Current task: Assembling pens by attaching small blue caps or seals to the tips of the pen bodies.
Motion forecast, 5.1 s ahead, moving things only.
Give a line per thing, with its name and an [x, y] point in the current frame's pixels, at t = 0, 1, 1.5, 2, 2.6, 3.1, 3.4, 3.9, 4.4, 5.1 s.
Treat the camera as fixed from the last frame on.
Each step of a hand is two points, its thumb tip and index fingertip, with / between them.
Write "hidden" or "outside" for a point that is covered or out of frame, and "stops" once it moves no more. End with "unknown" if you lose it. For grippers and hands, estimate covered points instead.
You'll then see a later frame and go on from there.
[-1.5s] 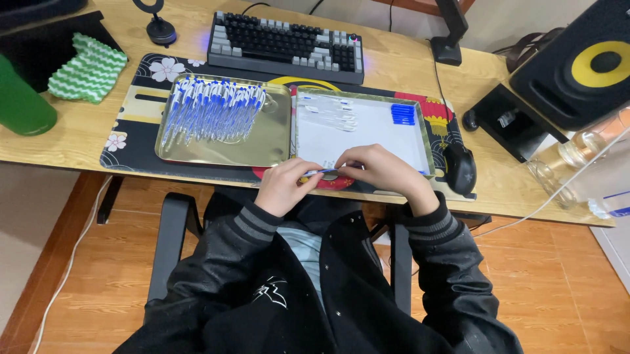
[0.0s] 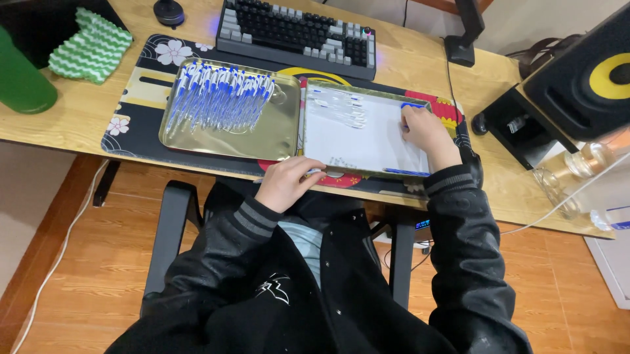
clear pen body with white and blue clip: [308, 174] [315, 191] [316, 190] [320, 187] [323, 186] [324, 186] [324, 187] [324, 189] [326, 190] [326, 183]
left hand: [321, 174]/[325, 168] [329, 192]/[332, 186] [329, 192]/[331, 185] [328, 190]/[330, 184] [326, 190]/[333, 176] [321, 187]/[325, 181] [322, 187]/[326, 183] [322, 188]/[326, 185] [323, 189]/[328, 185] [326, 187]/[330, 179]
right hand: [408, 134]/[407, 127] [348, 188]/[348, 183] [347, 188]/[347, 183] [344, 188]/[344, 183] [349, 188]/[350, 183] [345, 191]/[346, 187] [346, 193]/[347, 188] [352, 189]/[336, 181] [351, 191]/[336, 186] [360, 183]/[332, 174]

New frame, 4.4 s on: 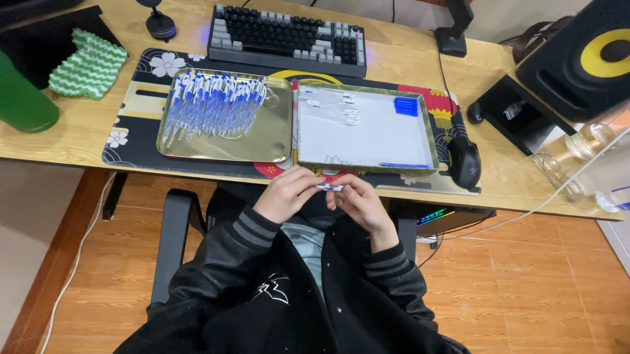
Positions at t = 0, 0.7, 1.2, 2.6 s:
clear pen body with white and blue clip: [321, 187] [320, 179] [320, 181] [276, 130]
small blue pen cap: [343, 188] [342, 180] [343, 183] [293, 111]
left hand: [317, 186]/[323, 182] [320, 184]/[324, 175] [319, 183]/[321, 177] [277, 145]/[274, 116]
right hand: [347, 187]/[332, 182] [354, 177]/[327, 171] [349, 180]/[327, 174] [345, 178]/[330, 169]

